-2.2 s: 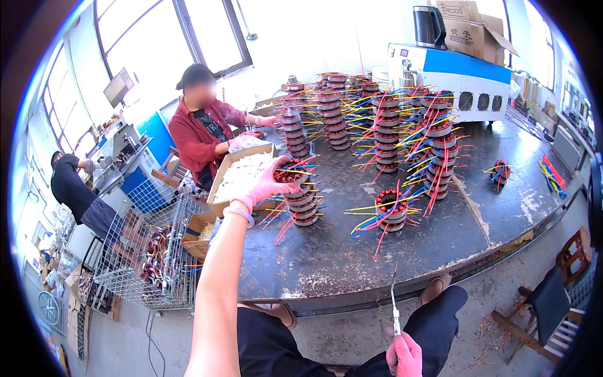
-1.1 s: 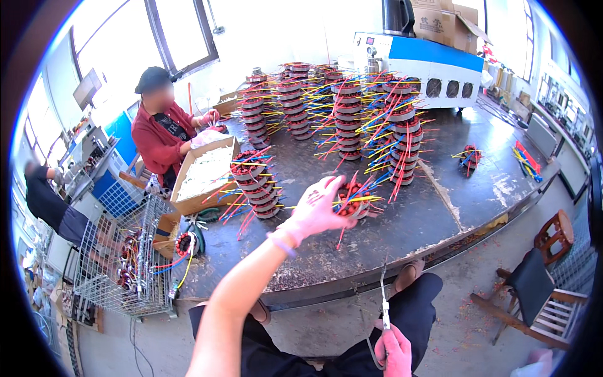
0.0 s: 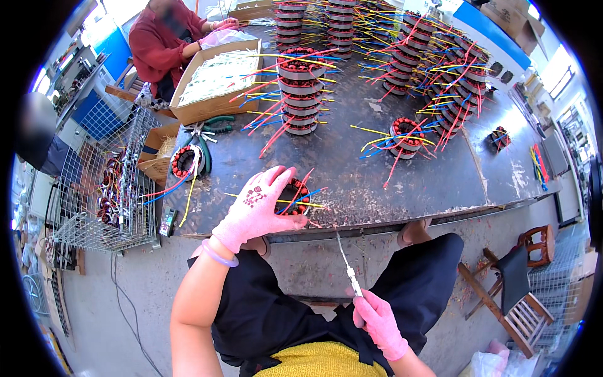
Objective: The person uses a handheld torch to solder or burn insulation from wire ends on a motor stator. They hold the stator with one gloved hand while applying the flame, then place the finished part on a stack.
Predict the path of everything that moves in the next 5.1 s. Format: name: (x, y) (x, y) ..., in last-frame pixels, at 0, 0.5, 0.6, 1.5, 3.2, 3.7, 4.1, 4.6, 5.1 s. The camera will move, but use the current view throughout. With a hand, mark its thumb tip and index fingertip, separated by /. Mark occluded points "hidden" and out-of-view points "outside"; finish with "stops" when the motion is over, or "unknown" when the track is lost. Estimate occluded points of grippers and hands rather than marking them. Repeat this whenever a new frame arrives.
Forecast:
handheld gas torch: (352, 277) (363, 273) (364, 274) (355, 278) (341, 280) stops
left hand: (300, 223)/(291, 170) (322, 201)/(302, 166) (321, 199)/(301, 169) (316, 223)/(300, 168) unknown
right hand: (357, 299)/(347, 294) (366, 296)/(354, 290) (367, 297)/(355, 291) (359, 301)/(349, 295) (346, 302)/(335, 296) stops

